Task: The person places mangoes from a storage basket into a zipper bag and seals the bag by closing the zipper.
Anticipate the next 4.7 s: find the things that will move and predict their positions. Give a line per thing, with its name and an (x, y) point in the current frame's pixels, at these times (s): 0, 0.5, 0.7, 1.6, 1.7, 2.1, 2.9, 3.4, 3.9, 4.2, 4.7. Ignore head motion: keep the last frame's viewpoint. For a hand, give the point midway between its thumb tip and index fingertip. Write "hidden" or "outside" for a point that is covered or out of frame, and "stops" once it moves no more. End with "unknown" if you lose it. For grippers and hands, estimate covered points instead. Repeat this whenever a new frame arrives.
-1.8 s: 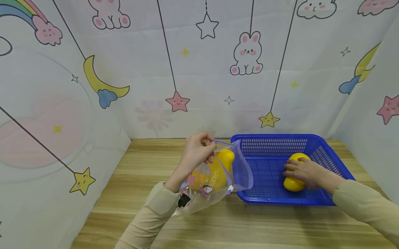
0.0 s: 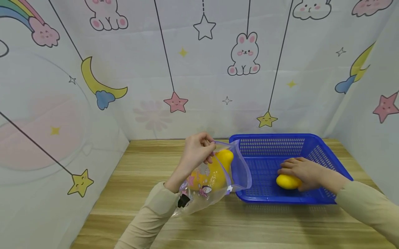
yellow mango: (293, 176) (291, 177) (289, 176) (283, 171) (283, 170) (279, 169) (275, 167) (272, 166) (265, 165) (253, 168) (239, 173)
right hand: (282, 179) (279, 179) (277, 178) (272, 172) (271, 171) (270, 171) (270, 168) (272, 165) (266, 165) (255, 167) (242, 168)

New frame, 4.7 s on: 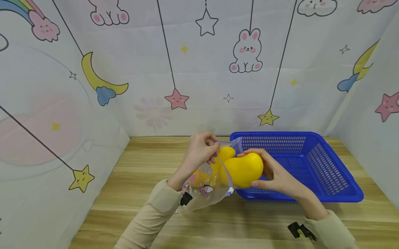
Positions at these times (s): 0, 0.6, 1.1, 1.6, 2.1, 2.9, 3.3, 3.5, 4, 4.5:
yellow mango: (240, 171) (237, 173) (231, 174) (225, 178) (209, 190) stops
left hand: (216, 145) (218, 146) (220, 146) (221, 146) (220, 147) (220, 146) (220, 146) (220, 147) (221, 148) (224, 150)
right hand: (244, 166) (244, 163) (238, 163) (233, 166) (232, 168) (241, 148) (239, 145) stops

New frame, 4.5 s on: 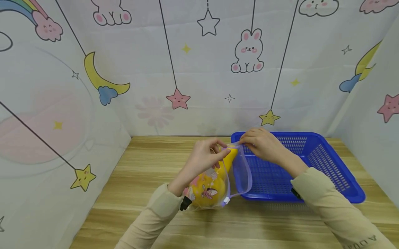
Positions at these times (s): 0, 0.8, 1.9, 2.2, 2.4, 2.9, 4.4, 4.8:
clear zipper bag with purple zip: (216, 176) (215, 177) (213, 177) (213, 176) (212, 176) (213, 176) (213, 166) (212, 165)
yellow mango: (209, 191) (211, 193) (211, 195) (211, 194) (211, 194) (210, 193) (198, 186) (196, 184)
left hand: (225, 150) (219, 160) (226, 198) (225, 199) (223, 200) (222, 202) (205, 182) (195, 175)
right hand: (238, 144) (239, 144) (239, 144) (239, 143) (239, 143) (239, 142) (239, 137) (239, 135)

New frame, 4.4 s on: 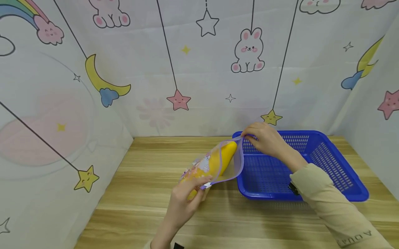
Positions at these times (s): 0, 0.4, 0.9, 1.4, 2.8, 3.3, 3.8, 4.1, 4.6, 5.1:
clear zipper bag with purple zip: (213, 167) (211, 166) (205, 167) (203, 164) stops
yellow mango: (197, 187) (195, 186) (189, 183) (186, 178) stops
left hand: (204, 183) (194, 176) (179, 169) (172, 159) (170, 155) stops
right hand: (239, 138) (239, 136) (239, 135) (238, 134) (238, 140) (208, 143) (177, 146) (167, 149) (163, 153) (164, 153)

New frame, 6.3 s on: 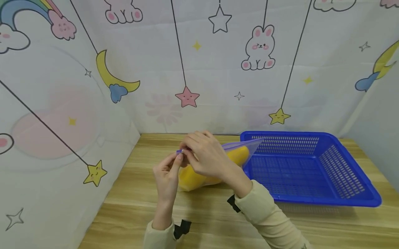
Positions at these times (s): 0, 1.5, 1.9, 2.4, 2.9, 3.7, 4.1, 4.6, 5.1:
right hand: (180, 149) (187, 148) (189, 147) (191, 148) (194, 148) (198, 147) (200, 148) (202, 148) (206, 148)

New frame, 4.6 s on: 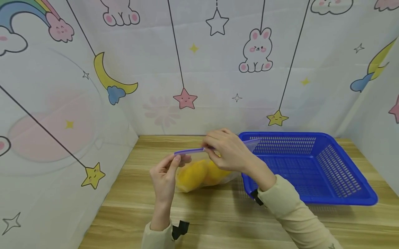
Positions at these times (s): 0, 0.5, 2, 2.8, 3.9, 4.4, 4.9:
right hand: (201, 149) (205, 149) (214, 147) (220, 146) (230, 146) (235, 145) (239, 144)

